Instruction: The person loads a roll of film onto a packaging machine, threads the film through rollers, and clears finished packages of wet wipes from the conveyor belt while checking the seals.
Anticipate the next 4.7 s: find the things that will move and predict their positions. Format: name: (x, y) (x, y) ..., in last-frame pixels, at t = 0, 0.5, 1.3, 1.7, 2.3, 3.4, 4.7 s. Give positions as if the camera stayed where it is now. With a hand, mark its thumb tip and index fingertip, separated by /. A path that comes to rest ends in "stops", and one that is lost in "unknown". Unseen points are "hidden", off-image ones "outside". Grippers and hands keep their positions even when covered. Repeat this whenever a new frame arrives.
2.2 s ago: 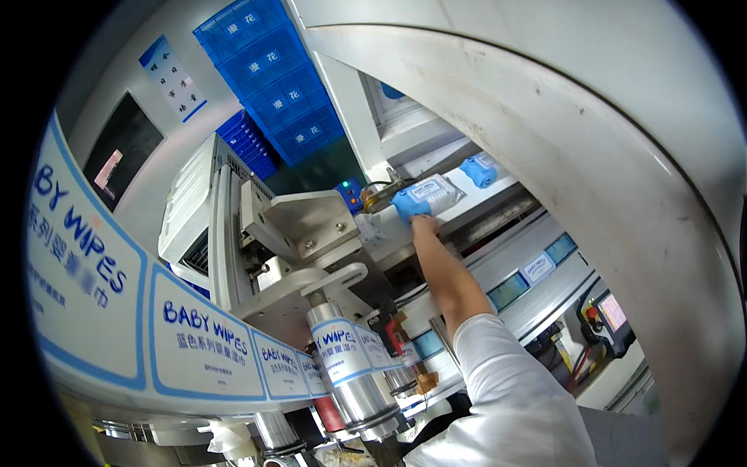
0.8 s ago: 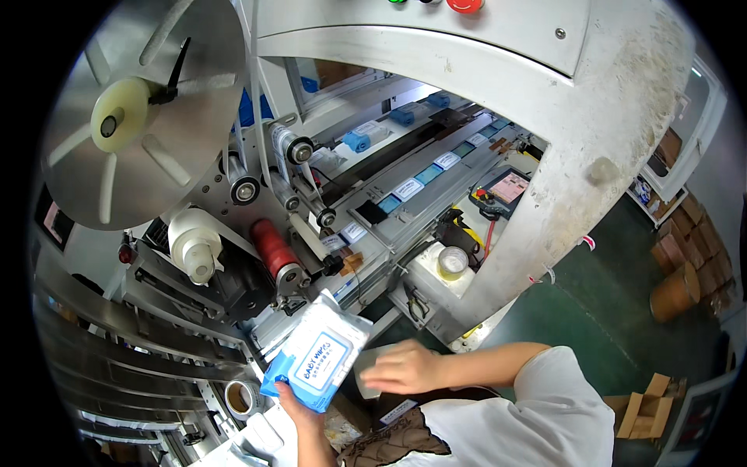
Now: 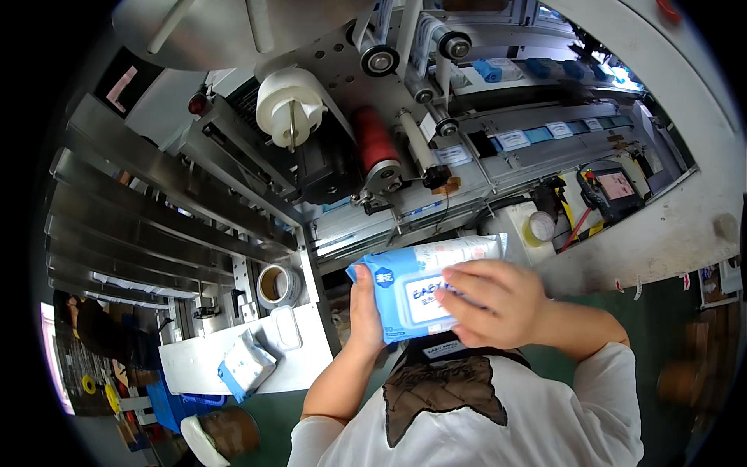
blue and white baby wipes pack: (427, 288) (413, 316) (469, 212) (523, 92) (430, 88) hidden hidden
blue and white baby wipes pack: hidden hidden hidden hidden hidden (484, 75) (425, 267)
left hand: (355, 265)/(405, 259) (327, 282)/(388, 271) (414, 241)/(408, 203) (383, 277)/(379, 270) (375, 281)/(371, 281) (370, 291)/(367, 289) (365, 251)/(396, 244)
right hand: (459, 314)/(448, 292) (426, 283)/(427, 274) (490, 234)/(477, 213) (513, 91)/(530, 98) (441, 84)/(440, 94) (470, 80)/(474, 82) (456, 311)/(446, 286)

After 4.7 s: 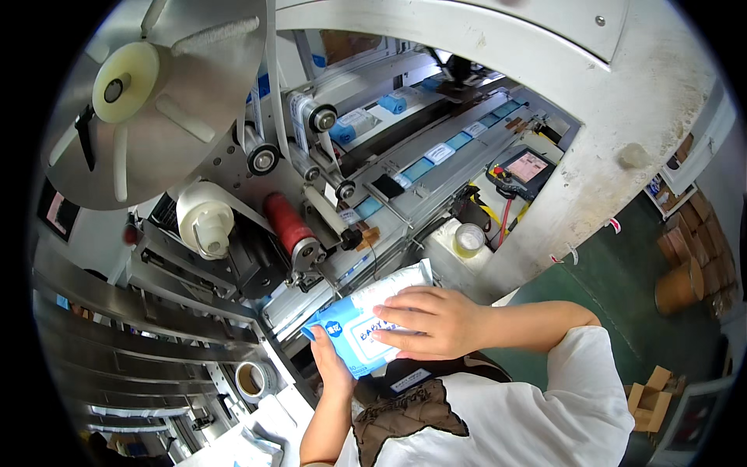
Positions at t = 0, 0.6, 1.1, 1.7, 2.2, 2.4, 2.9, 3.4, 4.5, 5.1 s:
blue and white baby wipes pack: (371, 320) (399, 332) (378, 336) (422, 180) (376, 107) (354, 129) (363, 130) (327, 157) hidden hidden
blue and white baby wipes pack: hidden hidden hidden hidden hidden hidden (406, 103) (380, 118) (375, 289) (374, 332)
left hand: (309, 327)/(336, 311) (319, 322)/(351, 309) (303, 328)/(335, 312) (379, 288)/(371, 266) (337, 352)/(337, 350) (340, 350)/(340, 348) (338, 348)/(338, 346) (337, 358)/(336, 355) (321, 299)/(340, 283) (306, 320)/(347, 305)
right hand: (404, 350)/(383, 334) (381, 274)/(406, 278) (371, 314)/(359, 301) (423, 189)/(421, 183) (372, 113)/(395, 109) (354, 124)/(365, 127) (382, 130)/(383, 134) (370, 130)/(374, 132) (421, 328)/(411, 318) (397, 306)/(381, 298)

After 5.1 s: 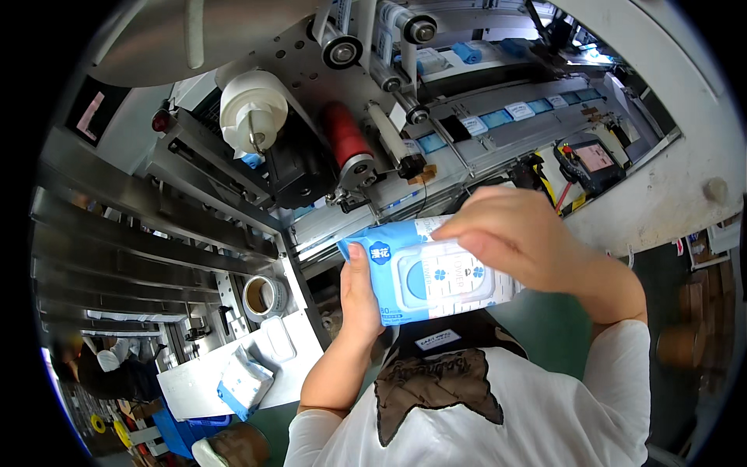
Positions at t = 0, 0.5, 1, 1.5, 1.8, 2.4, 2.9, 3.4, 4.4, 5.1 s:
blue and white baby wipes pack: (432, 271) (399, 289) (443, 203) (492, 70) (472, 56) (454, 55) (417, 72) hidden hidden hidden
blue and white baby wipes pack: hidden hidden hidden hidden hidden hidden (480, 51) (429, 62) (514, 111) (315, 301)
left hand: (349, 239)/(395, 235) (316, 260)/(364, 246) (392, 214)/(392, 195) (371, 290)/(367, 283) unknown
right hand: (467, 248)/(449, 234) (425, 280)/(414, 262) (473, 218)/(453, 207) (481, 69)/(500, 73) (471, 56)/(494, 59) (415, 64)/(424, 60) (429, 78)/(413, 55) (433, 76)/(448, 54) (494, 172)/(538, 104) (349, 327)/(277, 302)

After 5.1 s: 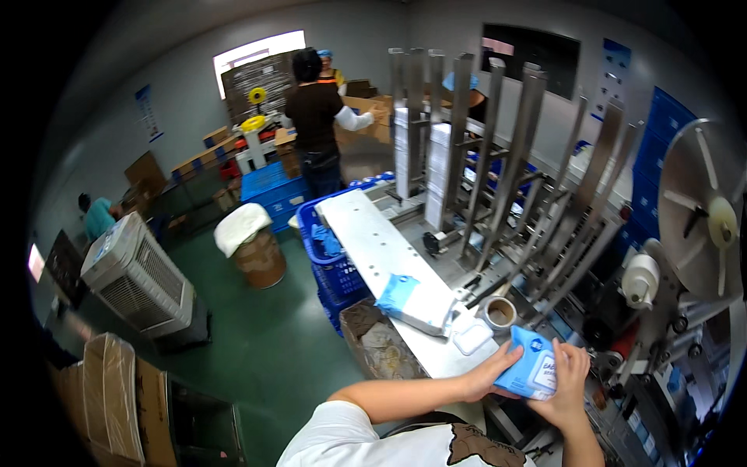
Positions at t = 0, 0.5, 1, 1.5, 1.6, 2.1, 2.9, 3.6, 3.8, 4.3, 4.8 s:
blue and white baby wipes pack: (535, 365) (497, 356) (506, 371) (521, 384) (520, 385) (541, 373) (665, 406) (639, 338) (638, 330) hidden hidden
left hand: (514, 344)/(523, 344) (460, 337)/(478, 338) (462, 329)/(492, 336) (490, 337)/(515, 350) (490, 338)/(515, 351) (504, 338)/(522, 346) (521, 383)/(523, 374) (466, 381)/(476, 367) (472, 379)/(480, 366) (476, 365)/(476, 342) (435, 367)/(441, 341)
right hand: (531, 397)/(557, 344) (498, 382)/(497, 360) (546, 332)/(536, 336) (573, 339)/(561, 347) (574, 339)/(561, 348) (525, 425)/(536, 408) (667, 393)/(667, 408) (645, 342)/(639, 350) (643, 340)/(646, 342) (678, 364)/(681, 361) (528, 371)/(541, 356)

